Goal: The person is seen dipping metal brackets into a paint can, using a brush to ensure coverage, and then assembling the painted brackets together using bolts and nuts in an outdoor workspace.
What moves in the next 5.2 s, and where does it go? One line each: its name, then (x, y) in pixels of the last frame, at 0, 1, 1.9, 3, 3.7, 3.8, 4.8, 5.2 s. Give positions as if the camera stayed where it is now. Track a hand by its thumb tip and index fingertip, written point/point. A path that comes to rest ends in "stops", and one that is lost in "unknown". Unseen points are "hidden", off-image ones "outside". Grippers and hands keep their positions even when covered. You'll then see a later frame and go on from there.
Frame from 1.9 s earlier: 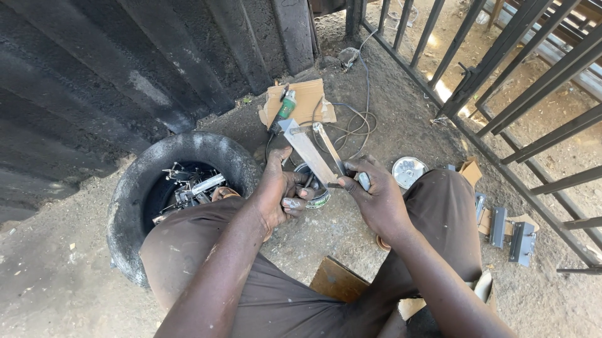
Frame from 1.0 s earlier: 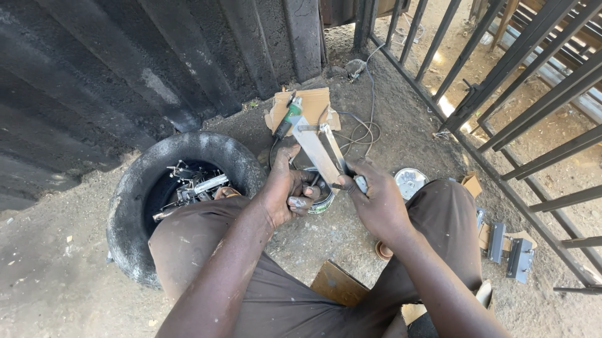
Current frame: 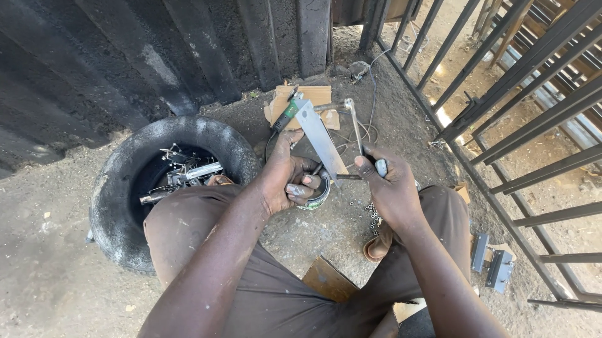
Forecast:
grey painted metal bracket with bolts: (325, 141) (325, 141) (327, 149) (338, 157) (340, 158) (339, 158) (478, 192) (432, 260)
paint brush: (381, 168) (376, 178) (370, 174) (385, 189) (373, 170) (371, 170) (479, 237) (434, 297)
left hand: (302, 130)/(327, 172) (304, 130)/(327, 172) (318, 129)/(330, 168) (331, 143)/(335, 180) (334, 144)/(338, 186) (333, 137)/(340, 183) (334, 173)/(327, 188) (330, 164)/(325, 179)
right hand: (354, 154)/(352, 147) (350, 170)/(352, 159) (345, 161)/(343, 150) (338, 170)/(343, 141) (345, 183)/(354, 156) (344, 182)/(354, 156) (469, 194)/(473, 205) (427, 258)/(433, 268)

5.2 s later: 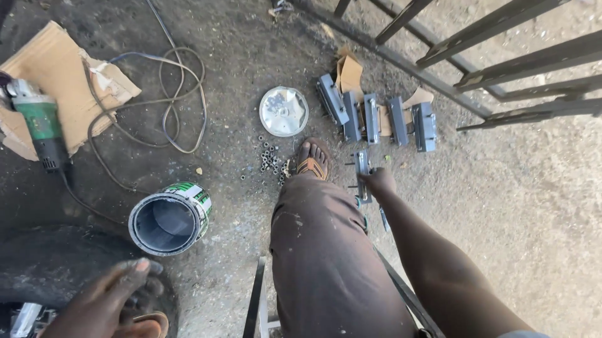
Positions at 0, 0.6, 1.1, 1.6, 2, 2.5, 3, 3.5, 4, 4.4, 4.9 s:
paint brush: (384, 216) (241, 74) (184, 262) (136, 271) outside outside outside (238, 220) (186, 195) (170, 207) (157, 249)
left hand: (145, 259)/(162, 279) outside outside (82, 331)/outside outside outside unknown
right hand: (357, 175)/(367, 185) (197, 72)/(211, 81) (170, 283)/(173, 268) (125, 288)/(144, 266) outside/(79, 336) outside outside (244, 202)/(254, 208) (194, 213)/(198, 203) (179, 216)/(196, 199) (110, 316)/(124, 307)

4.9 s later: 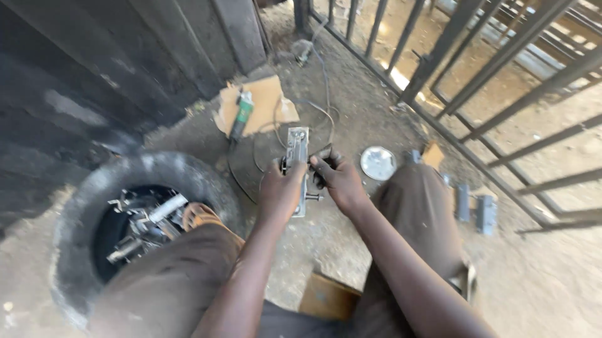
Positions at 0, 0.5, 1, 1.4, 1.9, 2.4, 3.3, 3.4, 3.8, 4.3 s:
paint brush: (291, 181) (292, 205) stops
bare metal bracket with bolts: (297, 172) (342, 212) (337, 216) (331, 216) (337, 215) (330, 211) (329, 213) (331, 212) (331, 212) (307, 212)
left hand: (306, 161)/(281, 161) (345, 205)/(333, 208) (339, 205)/(334, 210) (331, 205)/(323, 206) (344, 206)/(334, 204) (333, 203)/(323, 200) (331, 204)/(323, 203) (333, 202)/(324, 201) (336, 202)/(327, 200) (305, 197)/(303, 201)
right hand: (312, 159)/(312, 163) (358, 195)/(358, 187) (348, 197)/(343, 193) (348, 197)/(344, 197) (351, 193)/(344, 194) (344, 192)/(343, 190) (344, 195)/(337, 189) (349, 195)/(339, 192) (350, 199)/(345, 192) (335, 214)/(332, 201)

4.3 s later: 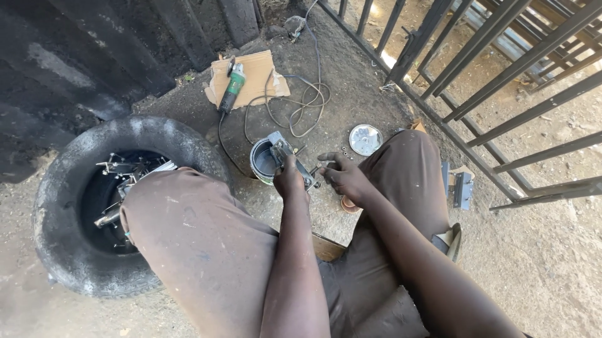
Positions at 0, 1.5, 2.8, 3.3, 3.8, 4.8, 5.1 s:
left hand: (294, 155)/(291, 161) (306, 156)/(303, 164) (298, 154)/(306, 156) (275, 158)/(291, 163) (275, 158)/(294, 159) stops
right hand: (321, 171)/(319, 159) (325, 162)/(319, 163) (338, 158)/(331, 160) (322, 173)/(320, 165) (321, 171)/(322, 169) (321, 178)/(318, 166) (321, 177)/(318, 165)

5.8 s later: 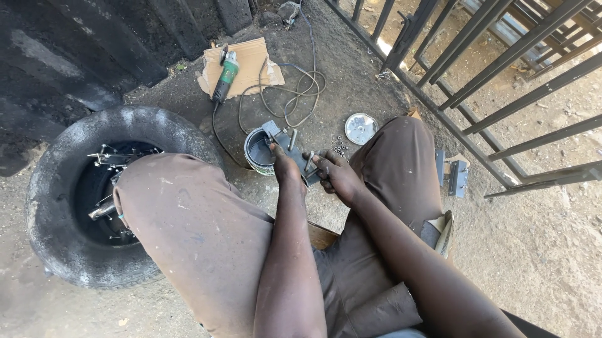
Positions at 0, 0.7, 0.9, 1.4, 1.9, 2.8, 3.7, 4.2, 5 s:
bare metal bracket with bolts: (297, 158) (293, 156) (295, 157) (297, 157) (306, 158) (325, 165) (320, 170) (319, 168) (329, 169)
left hand: (272, 151)/(292, 153) (267, 148)/(286, 152) (270, 149)/(286, 151) (275, 141)/(286, 148) (290, 133)/(307, 146) (317, 139)/(327, 161) (315, 146)/(319, 163) (316, 148)/(319, 164) (324, 147)/(331, 168)
right hand: (315, 162)/(312, 158) (316, 167)/(311, 159) (319, 166)/(313, 159) (316, 160)/(315, 157) (333, 141)/(325, 150) (337, 138)/(339, 148) (343, 150)/(335, 141) (342, 149)/(336, 144) (341, 141)/(337, 143)

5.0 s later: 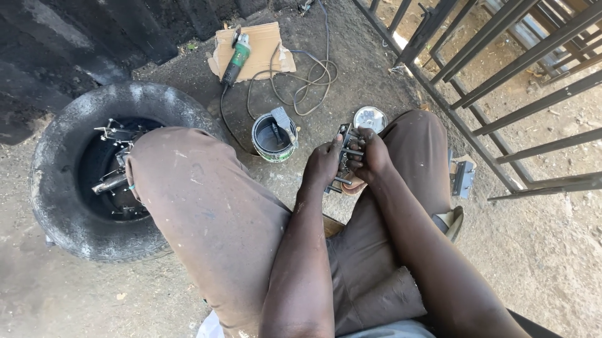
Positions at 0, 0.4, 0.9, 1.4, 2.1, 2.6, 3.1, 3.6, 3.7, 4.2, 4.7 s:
bare metal bracket with bolts: (341, 158) (341, 160) (339, 160) (335, 158) (339, 160) (339, 160) (337, 158) (338, 159) (338, 158) (338, 160) (323, 153)
left hand: (338, 135)/(343, 156) (339, 136)/(344, 158) (336, 137)/(340, 159) (327, 135)/(336, 155) (338, 135)/(343, 156) (337, 135)/(340, 156) (334, 131)/(340, 153) (337, 135)/(341, 156) (333, 134)/(340, 156) (337, 138)/(341, 158) (336, 136)/(318, 146)

